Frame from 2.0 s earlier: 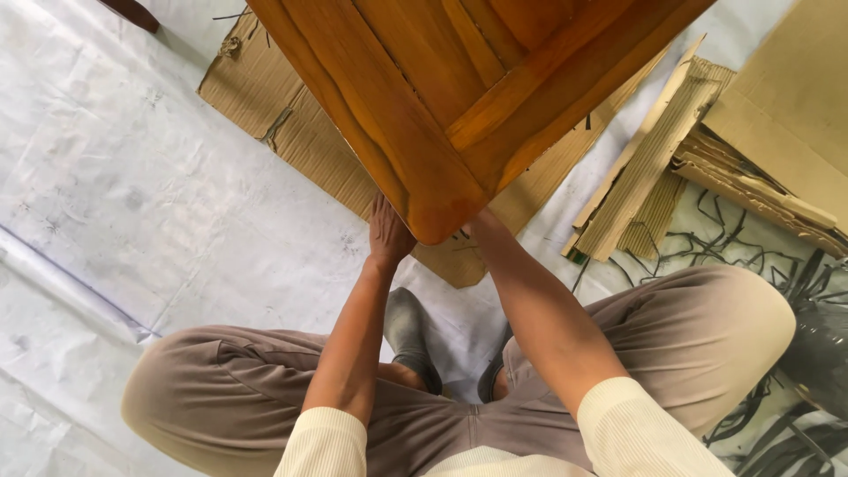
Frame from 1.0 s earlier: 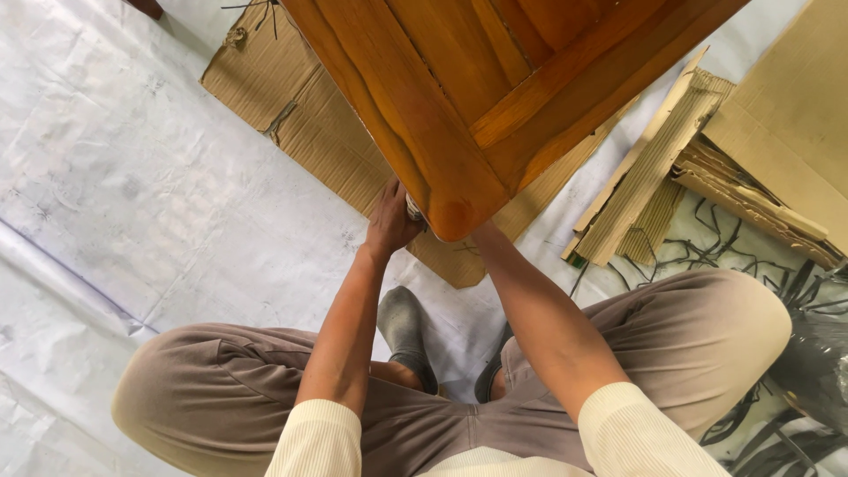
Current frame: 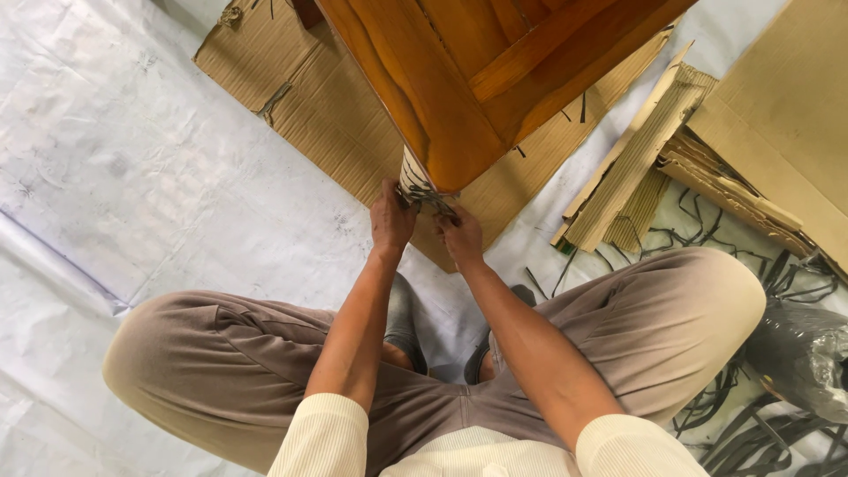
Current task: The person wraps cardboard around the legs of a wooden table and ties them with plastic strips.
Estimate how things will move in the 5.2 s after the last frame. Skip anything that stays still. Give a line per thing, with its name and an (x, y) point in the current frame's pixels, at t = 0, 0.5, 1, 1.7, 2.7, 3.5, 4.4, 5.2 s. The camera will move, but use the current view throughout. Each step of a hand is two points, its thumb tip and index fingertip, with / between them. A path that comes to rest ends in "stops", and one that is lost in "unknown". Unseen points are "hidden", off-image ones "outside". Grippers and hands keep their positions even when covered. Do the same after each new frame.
black plastic tie strip: (424, 204) (423, 202) (419, 204) (429, 202) (428, 215) (426, 214) (416, 220) (417, 211)
left hand: (417, 200)/(400, 183) (416, 201)/(395, 193) (410, 202)/(402, 205) (411, 201)/(415, 203) (425, 210)/(423, 217) (426, 221)/(427, 223) (414, 221)/(410, 210) (394, 196)/(413, 199)
right hand: (439, 215)/(436, 213) (440, 216)/(434, 219) (426, 215)/(425, 210) (436, 209)/(434, 209) (427, 220)/(424, 229) (437, 220)/(440, 218) (426, 215)/(420, 204) (424, 210)/(424, 207)

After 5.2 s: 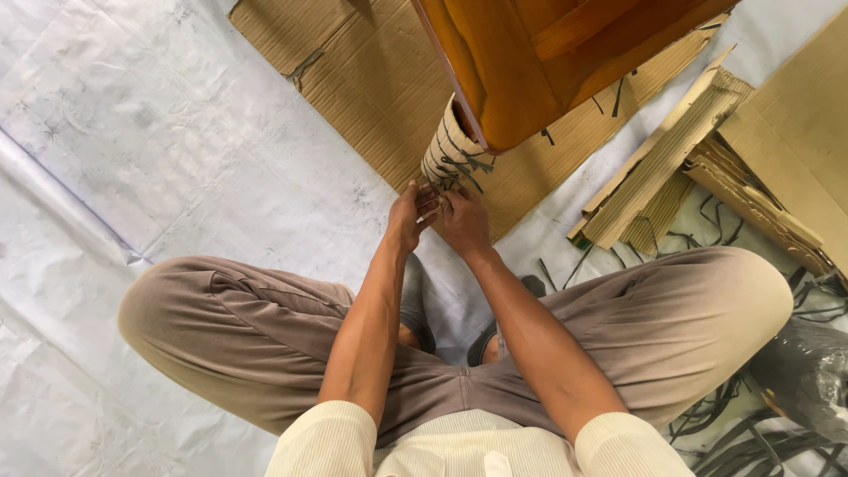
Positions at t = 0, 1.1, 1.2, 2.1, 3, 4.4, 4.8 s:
left hand: (413, 182)/(431, 187) (419, 195)/(416, 193) (420, 195)/(416, 193) (411, 187)/(407, 190) (423, 205)/(434, 200) (431, 188)/(434, 195) (435, 190)/(438, 194)
right hand: (443, 199)/(443, 196) (455, 195)/(458, 190) (458, 193)/(461, 190) (467, 194)/(464, 185) (442, 205)/(437, 197) (440, 195)/(445, 194) (443, 193)/(449, 188)

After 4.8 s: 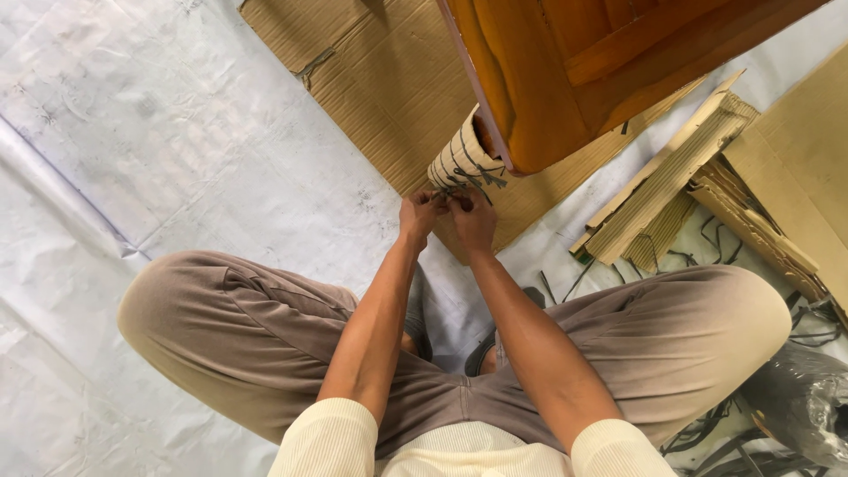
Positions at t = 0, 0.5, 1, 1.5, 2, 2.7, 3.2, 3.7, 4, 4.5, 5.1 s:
wooden table: (586, 58) (586, 58) (586, 58) (586, 58) (586, 58) (586, 58) (586, 58) (586, 58) (586, 58) (586, 58) outside
left hand: (442, 194)/(445, 197) (438, 191)/(443, 198) (436, 205)/(436, 196) (439, 200)/(438, 196) (432, 192)/(429, 191) (431, 178)/(429, 176) (432, 175)/(433, 176) (431, 175)/(428, 175) (428, 147)/(427, 148) outside outside
right hand: (451, 197)/(457, 193) (451, 202)/(448, 198) (450, 207)/(446, 200) (448, 206)/(447, 202) (457, 209)/(462, 204) (463, 209)/(467, 209) (463, 215)/(468, 216) (468, 218)/(474, 221) (482, 203)/(487, 207) (695, 115)/(723, 82) (655, 37)/(755, 11)

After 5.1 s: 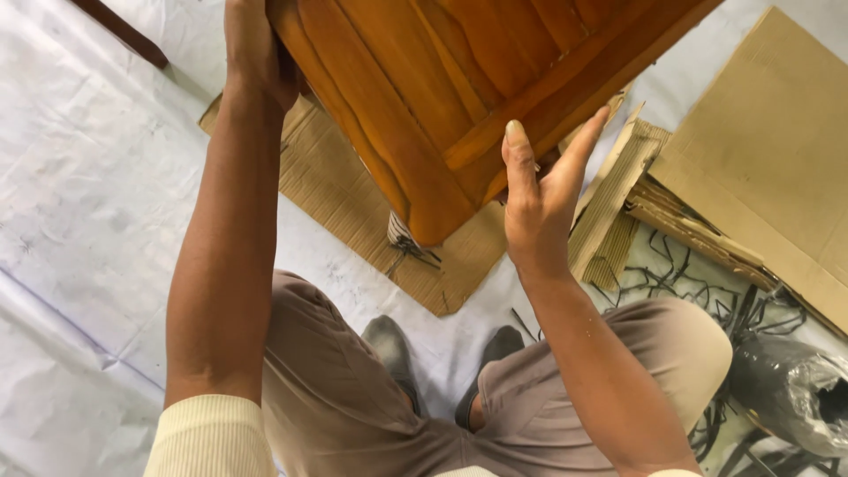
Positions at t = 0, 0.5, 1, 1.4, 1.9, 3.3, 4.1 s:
wooden table: (466, 82) (471, 54) (490, 48) (484, 50) (474, 78) (480, 83) (480, 83)
left hand: outside/(286, 1) outside outside (377, 57)/(390, 49) (391, 173)/(383, 156) (655, 417)/(659, 402) (650, 384)/(659, 368)
right hand: (515, 136)/(595, 97) (526, 124)/(598, 95) (623, 90)/(675, 63) (698, 89)/(728, 62) (722, 113)/(722, 82) (763, 350)/(757, 341) outside

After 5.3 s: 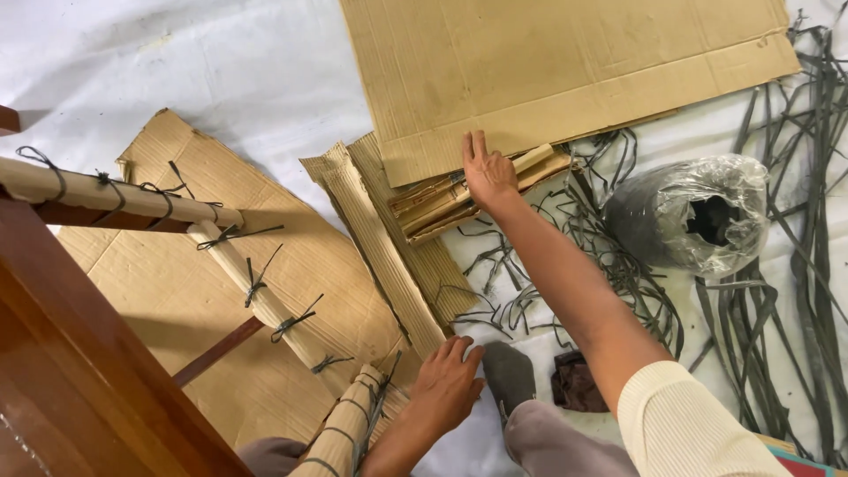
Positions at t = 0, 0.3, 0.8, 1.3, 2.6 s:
large flat cardboard sheet: (563, 73) (541, 75) (571, 62) (560, 98) (550, 160)
left hand: (481, 387)/(481, 348) (479, 384)/(478, 348) (479, 383)/(480, 348) (481, 390)/(481, 357) (600, 419)/(591, 398)
right hand: (482, 176)/(470, 132) (479, 169)/(473, 139) (521, 106)/(520, 90) (528, 166)/(530, 162) outside

